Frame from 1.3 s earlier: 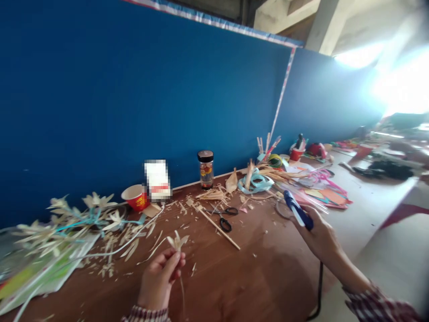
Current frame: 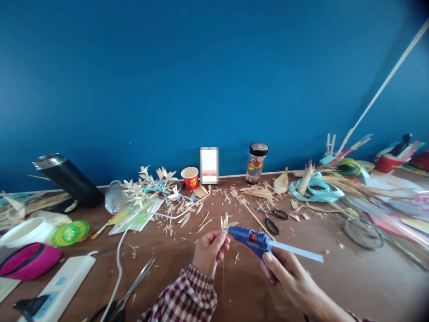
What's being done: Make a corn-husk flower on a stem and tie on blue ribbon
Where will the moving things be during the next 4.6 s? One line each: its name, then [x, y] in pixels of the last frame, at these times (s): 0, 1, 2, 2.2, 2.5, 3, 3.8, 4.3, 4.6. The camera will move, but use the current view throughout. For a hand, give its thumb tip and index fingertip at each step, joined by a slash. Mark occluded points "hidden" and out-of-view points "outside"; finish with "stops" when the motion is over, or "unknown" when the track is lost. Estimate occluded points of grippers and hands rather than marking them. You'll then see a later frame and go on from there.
blue hot glue gun: [255, 242] [256, 240] [263, 239] [257, 239] [252, 236] [251, 235] [252, 235] [251, 233] [253, 231]
right hand: [265, 253]/[271, 275] [265, 252]/[271, 274] [274, 252]/[279, 274] [266, 251]/[272, 271] [260, 246]/[267, 266] [259, 249]/[265, 264] [260, 250]/[264, 263] [259, 248]/[263, 263] [260, 245]/[264, 259]

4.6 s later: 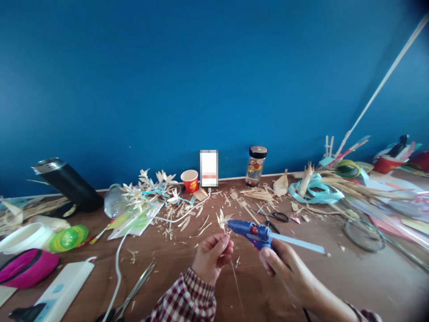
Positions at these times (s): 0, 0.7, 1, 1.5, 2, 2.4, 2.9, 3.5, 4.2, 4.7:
blue hot glue gun: [254, 234] [254, 235] [253, 235] [251, 238] [253, 236] [253, 238] [269, 235] [382, 241] [392, 245] [392, 245]
right hand: [261, 249]/[265, 263] [262, 249]/[266, 265] [261, 249]/[265, 264] [259, 251]/[264, 267] [261, 251]/[266, 266] [261, 251]/[267, 268] [276, 250]/[271, 235] [395, 257]/[390, 245] [258, 238]/[251, 232] [223, 232]/[224, 236]

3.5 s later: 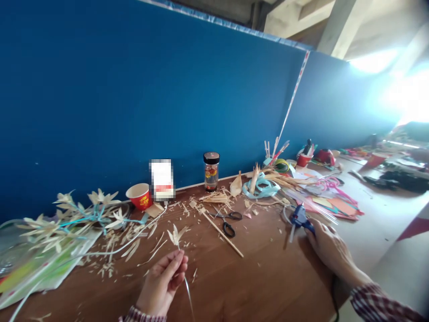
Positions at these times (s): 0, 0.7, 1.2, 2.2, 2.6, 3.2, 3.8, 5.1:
corn-husk flower on a thin stem: [176, 240] [179, 243] [171, 240] [183, 231] [184, 229] [182, 227] [181, 230] [180, 235]
small corn-husk petal: hidden hidden hidden hidden hidden [140, 238] [169, 239] [167, 241]
left hand: [183, 259]/[182, 252] [185, 257]/[185, 259] [175, 254]/[179, 257] unknown
right hand: [308, 230]/[306, 221] [208, 245]/[203, 241] [171, 250]/[174, 254] [182, 240]/[184, 250] [182, 238]/[185, 249] [182, 238]/[186, 248] [182, 238]/[186, 246] [180, 241]/[185, 247]

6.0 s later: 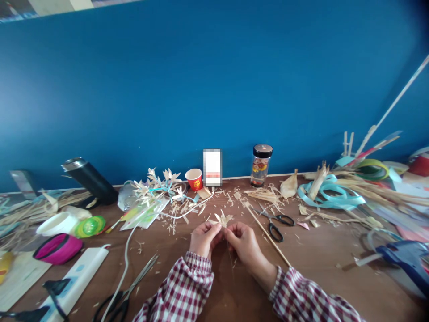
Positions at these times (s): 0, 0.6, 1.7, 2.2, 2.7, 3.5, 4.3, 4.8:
left hand: [222, 224]/[217, 227] [222, 223]/[218, 228] [221, 222]/[214, 217] [224, 224]/[217, 218] [224, 225]/[218, 218] [226, 227]/[226, 231] stops

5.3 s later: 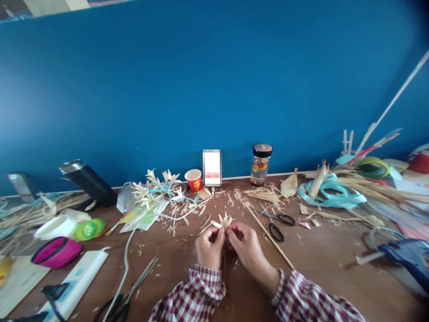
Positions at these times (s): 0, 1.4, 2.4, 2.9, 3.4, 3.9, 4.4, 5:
left hand: [224, 228]/[225, 232] [228, 229]/[229, 237] [225, 227]/[224, 234] [224, 226]/[225, 228] [228, 231]/[228, 233] [231, 232]/[231, 235] [232, 235]/[232, 239] [230, 234]/[230, 236]
right hand: [226, 230]/[226, 233] [228, 228]/[229, 231] [225, 231]/[225, 231] [228, 226]/[229, 233] [230, 232]/[231, 240] [229, 232]/[233, 241] [230, 238]/[234, 245] [230, 236]/[235, 245]

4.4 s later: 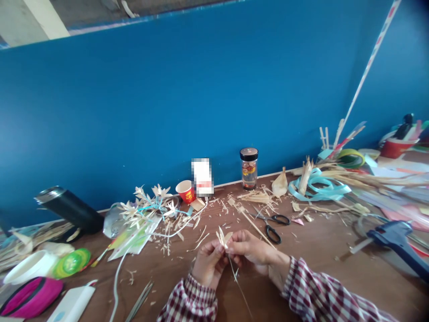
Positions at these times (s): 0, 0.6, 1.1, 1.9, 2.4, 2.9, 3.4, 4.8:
left hand: [227, 245]/[228, 249] [225, 244]/[226, 246] [224, 243]/[226, 247] [221, 237]/[224, 241] stops
right hand: [225, 249]/[230, 255] [224, 246]/[231, 255] [225, 244]/[229, 254] [222, 240]/[225, 246] [219, 246]/[222, 239] [219, 247]/[222, 240] [220, 246]/[222, 240] [223, 237]/[225, 244]

